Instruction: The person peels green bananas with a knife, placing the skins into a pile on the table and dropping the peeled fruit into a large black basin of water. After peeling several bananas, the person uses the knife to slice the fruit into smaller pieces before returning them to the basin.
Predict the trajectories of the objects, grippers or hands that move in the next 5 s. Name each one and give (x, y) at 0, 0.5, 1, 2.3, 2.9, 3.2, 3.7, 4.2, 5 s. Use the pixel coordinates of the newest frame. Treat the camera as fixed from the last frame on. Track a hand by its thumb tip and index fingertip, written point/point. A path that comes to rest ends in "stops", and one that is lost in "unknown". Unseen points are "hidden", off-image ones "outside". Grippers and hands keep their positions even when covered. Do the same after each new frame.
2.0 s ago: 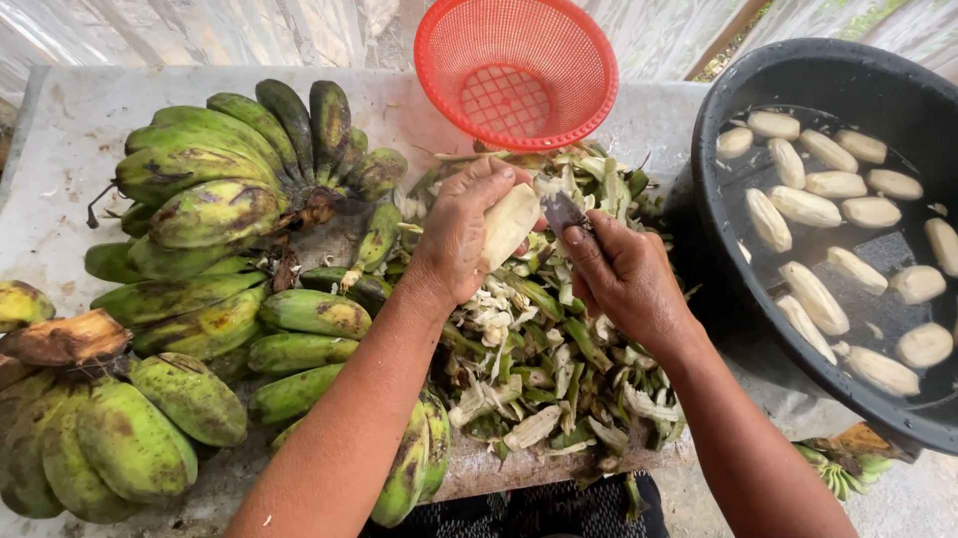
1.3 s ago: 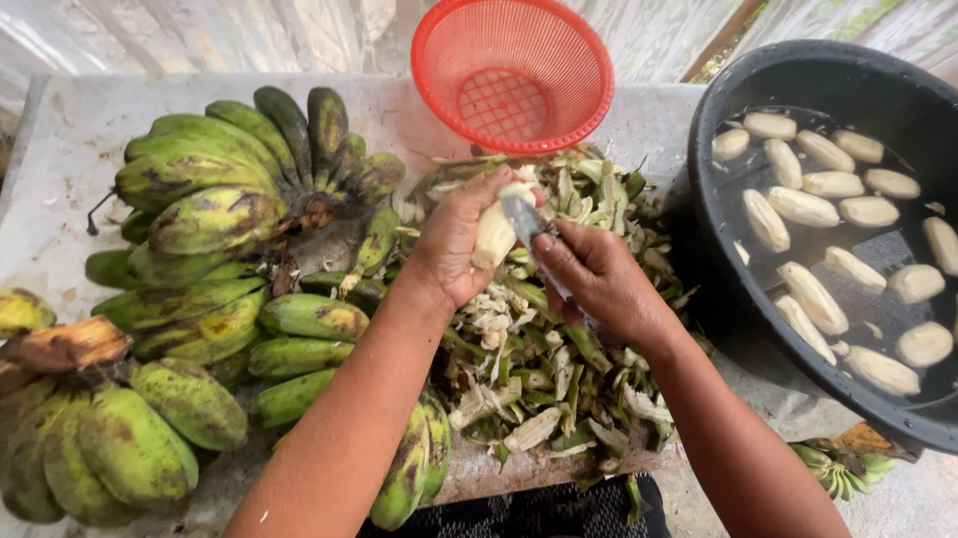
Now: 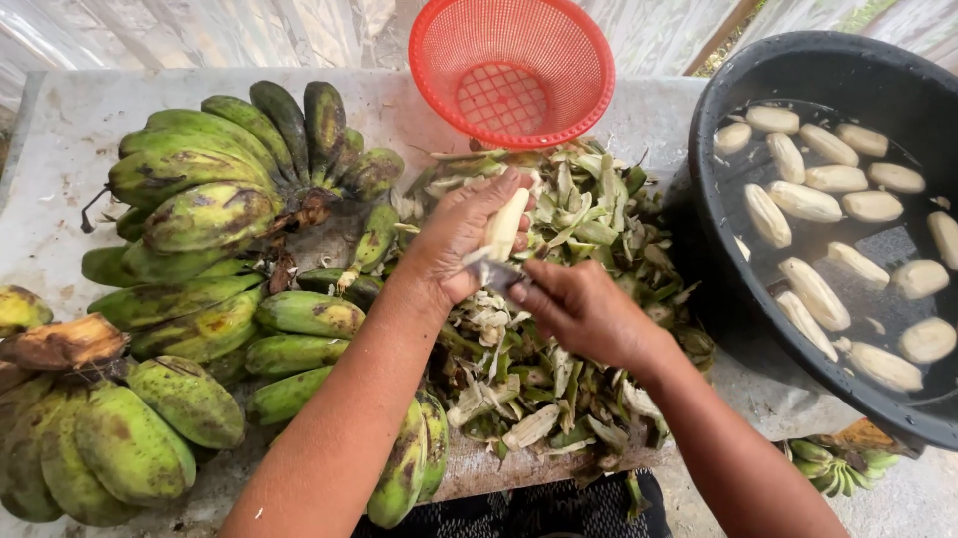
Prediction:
kitchen knife: (501, 278) (538, 252) (524, 255) (589, 299) (747, 310) (680, 354) (634, 310) (548, 263) (622, 263)
peeled banana: (504, 227) (506, 231) (506, 232) (543, 232) (773, 198) (862, 249) stops
single green banana: (373, 241) (373, 241) (373, 241) (373, 241) (383, 227) (420, 201) (574, 211) (547, 236) (511, 174)
left hand: (507, 172)/(533, 182) (508, 182)/(536, 182) (506, 186)/(533, 189) (531, 190)/(531, 183) (378, 258)/(371, 210) (418, 215)/(411, 162) (555, 264)/(590, 189) (551, 253)/(538, 228) (518, 162)/(526, 154)
right hand: (513, 288)/(525, 307) (543, 267)/(552, 287) (534, 272)/(540, 284) (569, 274)/(556, 245) (822, 240)/(761, 195) (715, 268)/(651, 234) (643, 286)/(631, 216) (557, 303)/(564, 231) (638, 235)/(626, 205)

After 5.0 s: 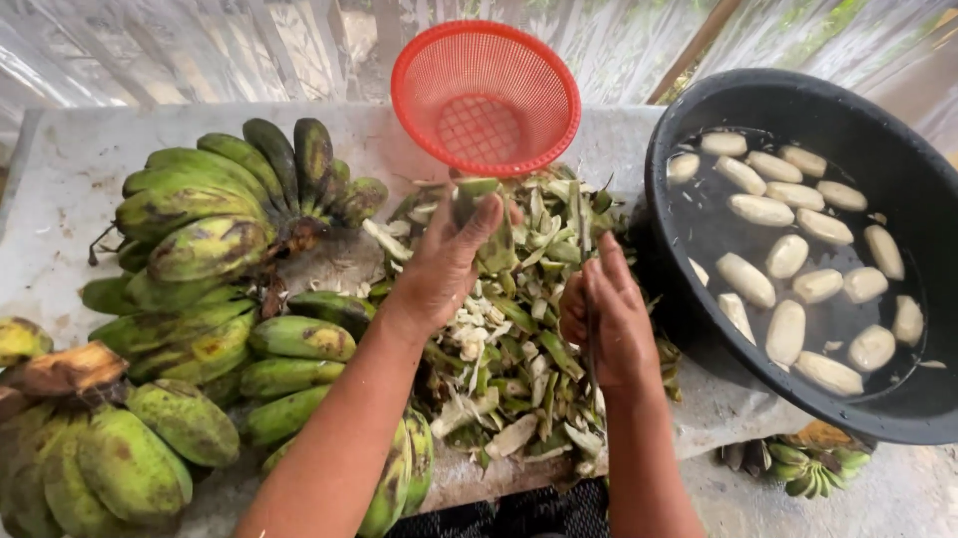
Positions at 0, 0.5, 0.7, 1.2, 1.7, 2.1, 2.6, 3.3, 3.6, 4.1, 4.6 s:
kitchen knife: (588, 291) (551, 363) (519, 279) (548, 275) (527, 321) (480, 317) (496, 348) (553, 288) (550, 275) (628, 315) (518, 292)
single green banana: (482, 221) (479, 232) (486, 225) (502, 222) (489, 254) (491, 270) (467, 259) (476, 243) (504, 269) (460, 224) (506, 232)
left hand: (488, 210)/(498, 200) (456, 206)/(472, 200) (463, 215)/(480, 212) (504, 226)/(491, 201) (478, 211)/(505, 225) (497, 232)/(517, 251) (466, 213)/(470, 235) (470, 207)/(486, 206) (526, 271)/(544, 268) (450, 203)/(466, 187) (485, 216)/(502, 196)
right hand: (599, 266)/(589, 240) (553, 293)/(563, 244) (516, 284)/(539, 238) (554, 251)/(543, 252) (538, 312)/(529, 294) (493, 358)/(506, 308) (505, 364)/(514, 322) (555, 307)/(615, 232) (544, 287)/(615, 226) (649, 285)/(611, 256) (517, 324)/(540, 248)

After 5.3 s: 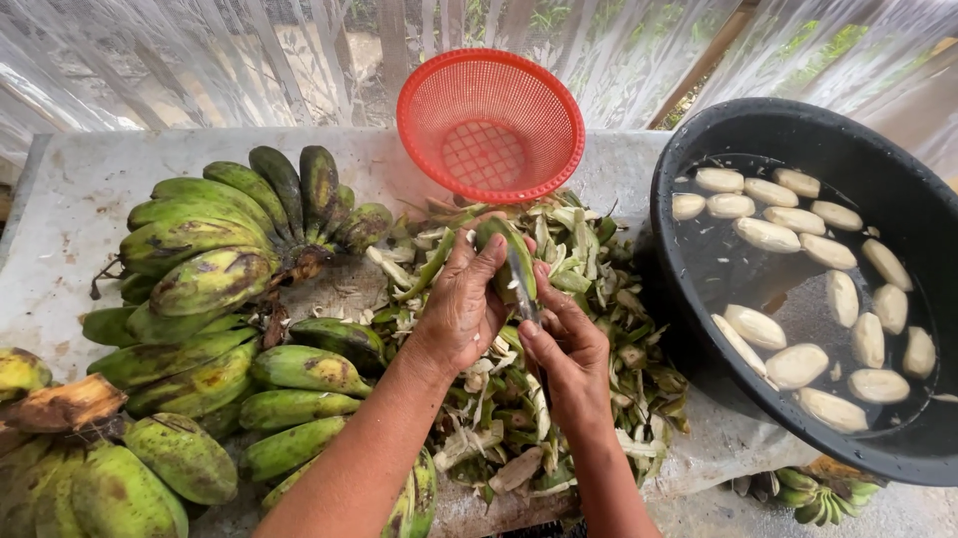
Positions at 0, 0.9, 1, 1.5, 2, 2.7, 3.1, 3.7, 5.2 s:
kitchen knife: (527, 306) (520, 295) (524, 302) (567, 322) (539, 299) (547, 322) (530, 314) (539, 323) (549, 320)
left hand: (491, 239)/(501, 220) (475, 234)/(510, 224) (481, 231)/(511, 221) (480, 226)/(515, 214) (502, 244)/(521, 232) (480, 233)/(513, 229) (485, 239)/(509, 232) (450, 216)/(505, 228) (479, 239)/(510, 229)
right hand: (528, 327)/(533, 279) (519, 318)/(530, 264) (519, 312)/(528, 264) (561, 293)/(566, 241) (541, 297)/(533, 238) (555, 300)/(530, 246) (531, 300)/(530, 255) (565, 301)/(520, 274) (570, 276)/(541, 267)

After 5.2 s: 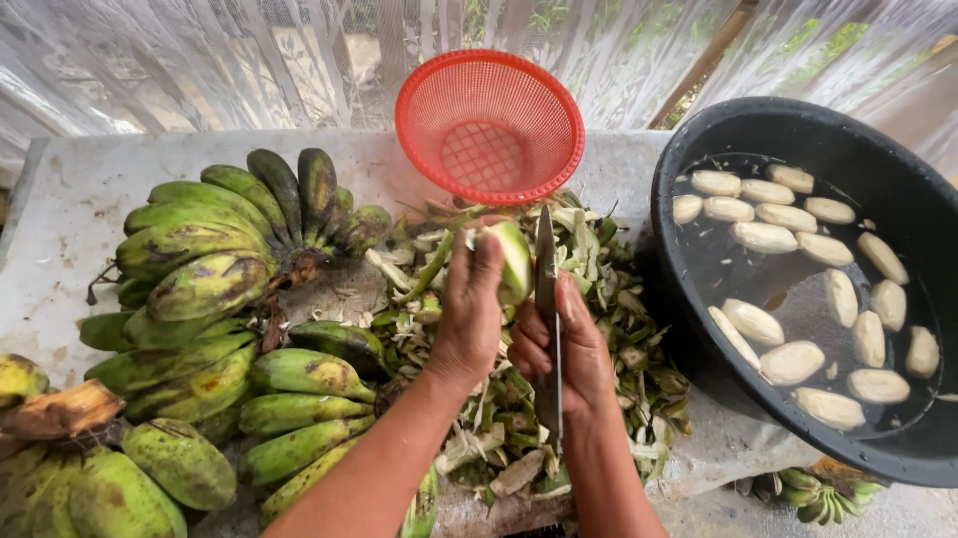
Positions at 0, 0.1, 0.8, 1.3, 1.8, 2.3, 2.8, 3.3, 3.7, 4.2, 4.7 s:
kitchen knife: (548, 321) (555, 315) (538, 297) (501, 329) (499, 330) (542, 323) (517, 329) (551, 327) (546, 316) (588, 319) (528, 309)
single green banana: (509, 260) (504, 257) (481, 267) (488, 274) (489, 276) (500, 282) (504, 287) (510, 292) (513, 286) (489, 264) (501, 266)
left hand: (477, 240)/(508, 230) (458, 223)/(503, 225) (427, 230)/(480, 230) (445, 230)/(484, 230) (454, 232)/(488, 237) (474, 232)/(509, 251) (484, 235)/(519, 266) (485, 238)/(525, 263) (514, 248)/(517, 225) (442, 221)/(498, 237) (492, 237)/(510, 212)
right hand: (569, 277)/(540, 268) (578, 282)/(533, 260) (537, 327)/(565, 270) (506, 363)/(509, 286) (503, 358)/(509, 288) (561, 337)/(534, 308) (531, 358)/(534, 281) (559, 330)/(535, 280) (547, 318)/(539, 260) (606, 293)/(576, 252) (529, 324)/(543, 255)

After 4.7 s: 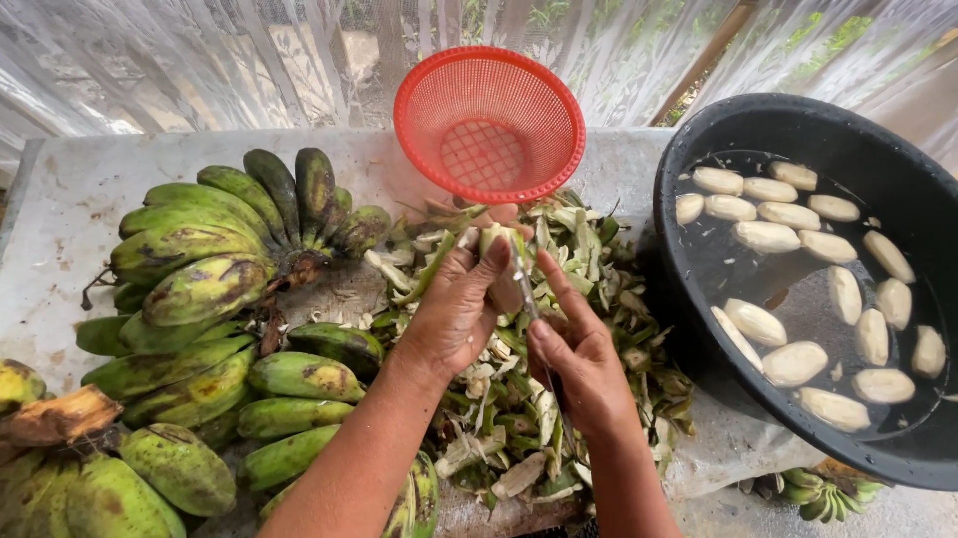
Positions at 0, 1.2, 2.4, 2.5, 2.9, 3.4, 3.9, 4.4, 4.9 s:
kitchen knife: (531, 311) (556, 320) (509, 321) (508, 318) (500, 324) (514, 321) (496, 325) (518, 370) (526, 318)
single green banana: (504, 267) (507, 265) (477, 260) (478, 260) (477, 261) (485, 265) (483, 271) (487, 275) (507, 259)
left hand: (495, 238)/(513, 212) (477, 234)/(517, 222) (432, 221)/(479, 218) (433, 223)/(481, 219) (432, 222)/(482, 220) (443, 222)/(492, 217) (448, 223)/(496, 233) (445, 227)/(494, 234) (486, 230)/(521, 224)
right hand: (533, 327)/(548, 256) (571, 299)/(537, 283) (515, 345)/(522, 282) (511, 346)/(524, 282) (508, 354)/(516, 293) (524, 342)/(522, 297) (501, 355)/(506, 302) (519, 330)/(512, 306) (526, 326)/(557, 251)

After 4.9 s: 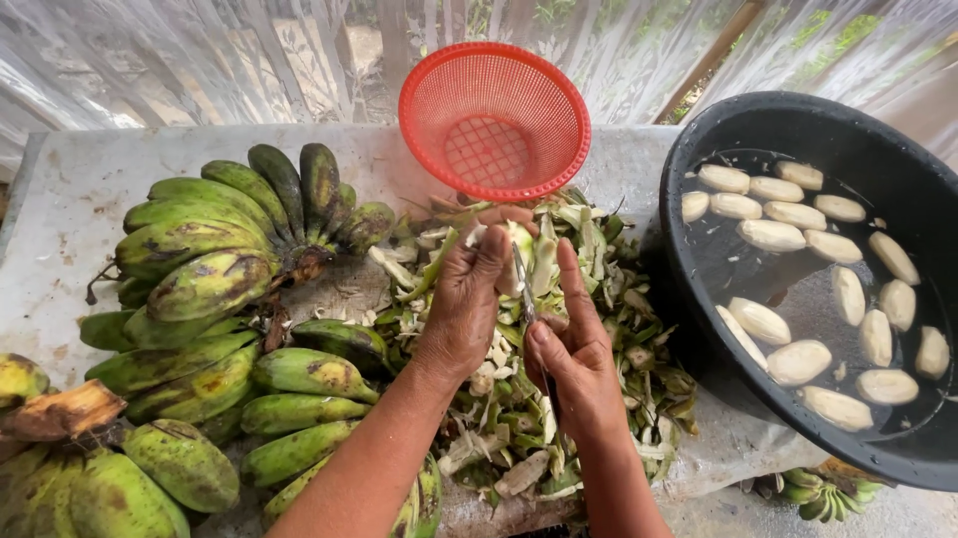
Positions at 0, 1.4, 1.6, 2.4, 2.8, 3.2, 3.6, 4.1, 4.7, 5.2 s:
kitchen knife: (531, 317) (531, 330) (541, 322) (497, 319) (544, 336) (531, 330) (511, 319) (518, 312) (526, 337) (531, 316)
single green banana: (513, 257) (505, 262) (519, 269) (490, 258) (498, 263) (493, 265) (494, 268) (492, 262) (498, 266) (510, 259)
left hand: (493, 228)/(527, 222) (486, 237)/(507, 236) (508, 257)/(518, 245) (446, 217)/(494, 220) (461, 222)/(500, 225) (438, 218)/(494, 218) (453, 220)/(501, 231) (452, 217)/(499, 213) (465, 234)/(501, 228) (496, 229)/(511, 220)
right hand: (532, 325)/(562, 250) (536, 304)/(529, 277) (553, 284)/(536, 278) (506, 350)/(527, 273) (550, 307)/(529, 282) (544, 336)/(535, 272) (519, 346)/(520, 296) (522, 334)/(526, 275) (544, 314)/(521, 284) (531, 317)/(533, 252)

